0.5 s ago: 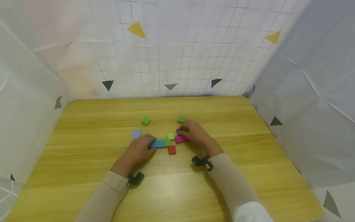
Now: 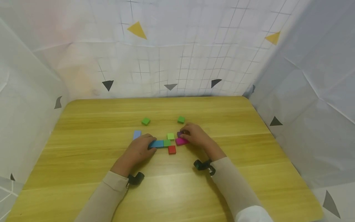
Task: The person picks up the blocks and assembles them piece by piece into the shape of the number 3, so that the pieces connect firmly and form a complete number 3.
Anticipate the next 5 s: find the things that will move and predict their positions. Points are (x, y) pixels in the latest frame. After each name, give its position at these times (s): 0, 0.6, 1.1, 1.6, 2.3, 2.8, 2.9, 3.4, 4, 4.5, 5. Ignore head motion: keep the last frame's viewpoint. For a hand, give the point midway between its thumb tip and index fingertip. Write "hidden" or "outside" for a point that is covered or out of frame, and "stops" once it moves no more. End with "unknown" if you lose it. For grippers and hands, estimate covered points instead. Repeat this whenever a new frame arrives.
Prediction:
purple square block: (180, 134) (181, 140) (183, 145) (183, 149) (181, 154) (179, 157) (178, 158) (176, 159) (173, 159) stops
magenta rectangular block: (183, 141) (184, 147) (186, 152) (187, 157) (183, 163) (179, 166) (178, 166) (174, 167) (169, 166) stops
right hand: (184, 134) (186, 139) (188, 145) (189, 149) (186, 156) (183, 158) (182, 159) (180, 160) (177, 159) stops

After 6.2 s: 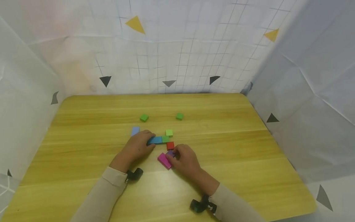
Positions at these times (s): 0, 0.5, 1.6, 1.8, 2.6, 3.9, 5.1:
magenta rectangular block: (165, 161) (165, 161) (164, 161) (162, 163) (156, 166) (156, 161) (157, 159)

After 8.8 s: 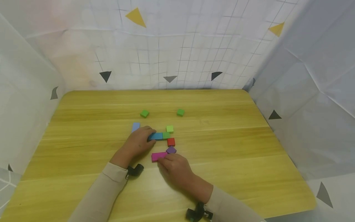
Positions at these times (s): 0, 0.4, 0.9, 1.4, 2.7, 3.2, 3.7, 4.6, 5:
left hand: (160, 136) (159, 136) (159, 136) (159, 136) (159, 135) (151, 127) (144, 125) (141, 140) (141, 142)

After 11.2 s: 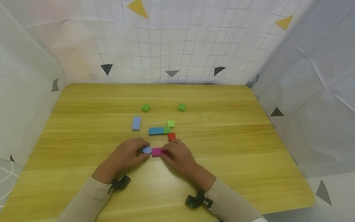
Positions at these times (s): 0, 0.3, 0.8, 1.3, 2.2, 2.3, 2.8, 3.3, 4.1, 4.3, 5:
left hand: (153, 151) (153, 150) (153, 150) (144, 139) (144, 137) (144, 137) (150, 136) (153, 134) stops

